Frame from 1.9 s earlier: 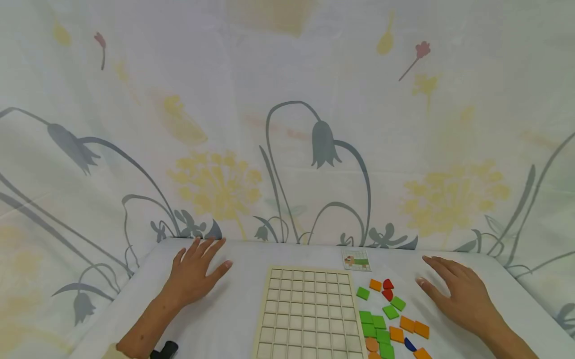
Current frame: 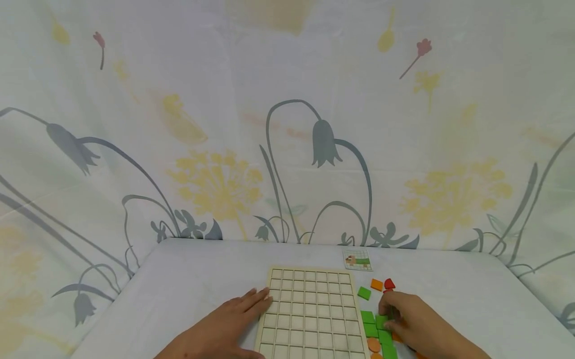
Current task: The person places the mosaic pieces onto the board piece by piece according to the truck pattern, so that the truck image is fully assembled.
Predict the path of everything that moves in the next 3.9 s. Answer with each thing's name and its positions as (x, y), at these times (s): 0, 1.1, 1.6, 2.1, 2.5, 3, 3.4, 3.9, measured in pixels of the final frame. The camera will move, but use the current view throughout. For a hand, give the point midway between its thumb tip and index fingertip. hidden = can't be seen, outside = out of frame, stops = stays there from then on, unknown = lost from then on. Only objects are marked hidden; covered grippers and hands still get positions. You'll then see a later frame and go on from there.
green square tile: (382, 322) (353, 322) stops
green square tile: (367, 317) (367, 317) (367, 317) (367, 317) (366, 317) (366, 315) (346, 318) (339, 322)
right hand: (381, 320) (353, 316) (353, 318) (365, 313) (365, 315) (365, 312) (348, 313) (341, 318)

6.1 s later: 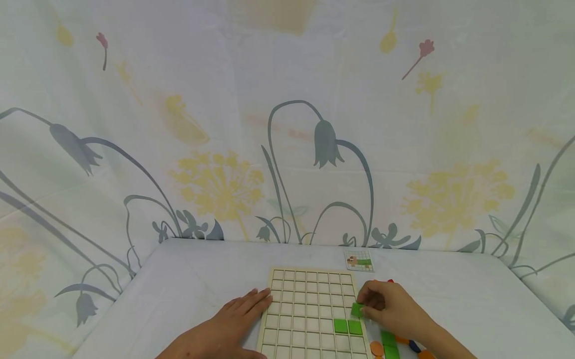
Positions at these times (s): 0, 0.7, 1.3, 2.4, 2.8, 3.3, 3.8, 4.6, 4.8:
green square tile: (388, 338) (388, 338) (388, 338) (382, 327) (367, 312) (344, 305) (338, 311) stops
right hand: (360, 306) (355, 309) (367, 312) (378, 324) (366, 309) (344, 300) (338, 304) (365, 291) (366, 291)

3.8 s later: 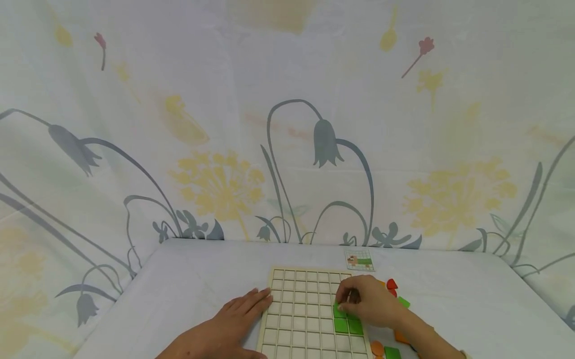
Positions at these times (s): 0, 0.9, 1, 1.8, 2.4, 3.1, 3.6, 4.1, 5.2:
green square tile: hidden (366, 292) (366, 292) (338, 302) (327, 323) stops
green square tile: (393, 353) (393, 353) (393, 353) (393, 353) (393, 353) (393, 353) (393, 353) (391, 352) (348, 314)
right hand: (339, 304) (366, 291) (366, 291) (340, 299) (328, 317) (327, 323) (339, 321) (387, 347) (350, 312)

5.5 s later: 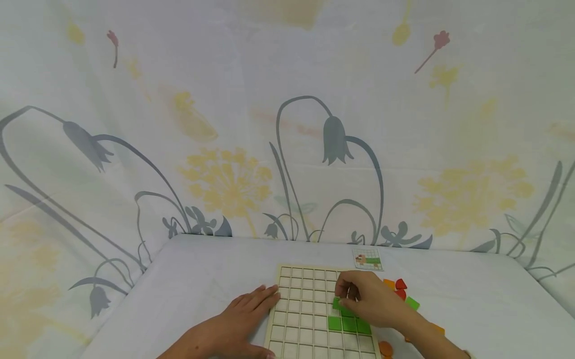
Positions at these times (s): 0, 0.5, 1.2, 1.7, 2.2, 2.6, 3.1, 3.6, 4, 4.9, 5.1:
green square tile: (404, 312) (404, 312) (404, 312) (404, 312) (393, 307) (358, 308) (326, 314) (323, 322) stops
right hand: (340, 299) (333, 302) (393, 302) (403, 310) (396, 305) (359, 302) (327, 308) (325, 316) (356, 307) (410, 303) (406, 300)

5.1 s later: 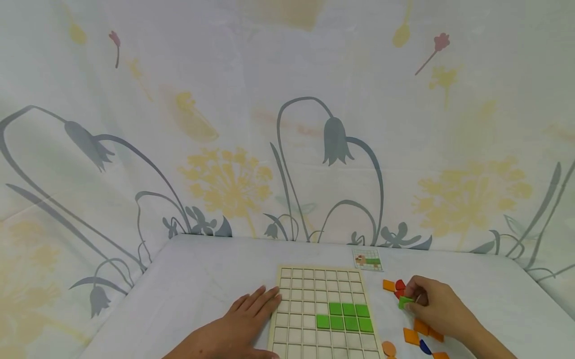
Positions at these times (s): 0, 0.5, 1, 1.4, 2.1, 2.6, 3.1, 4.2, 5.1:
green square tile: (405, 302) (363, 296) (328, 302) (322, 305) stops
orange square tile: (411, 336) (411, 336) (411, 336) (411, 336) (411, 336) (409, 334) (387, 322) (309, 314) (309, 321)
right hand: (405, 300) (364, 295) (330, 297) (325, 302) (377, 308) (406, 331) (384, 321) (310, 309) (376, 310)

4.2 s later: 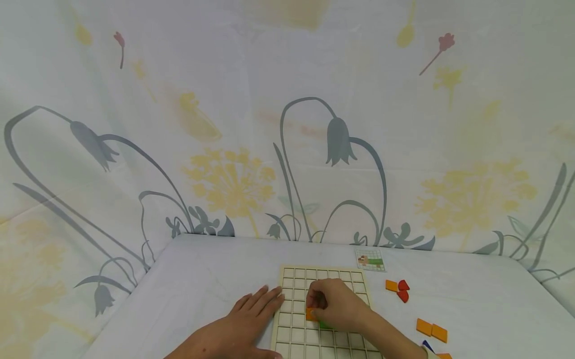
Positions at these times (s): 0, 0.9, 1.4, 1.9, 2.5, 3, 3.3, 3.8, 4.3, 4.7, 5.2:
orange square tile: (424, 327) (424, 327) (424, 326) (406, 317) (338, 311) (302, 311) (299, 313) (299, 317) stops
right hand: (313, 309) (379, 311) (421, 323) (405, 312) (338, 308) (303, 305) (301, 306) (299, 310) (330, 316) (406, 321) (436, 332)

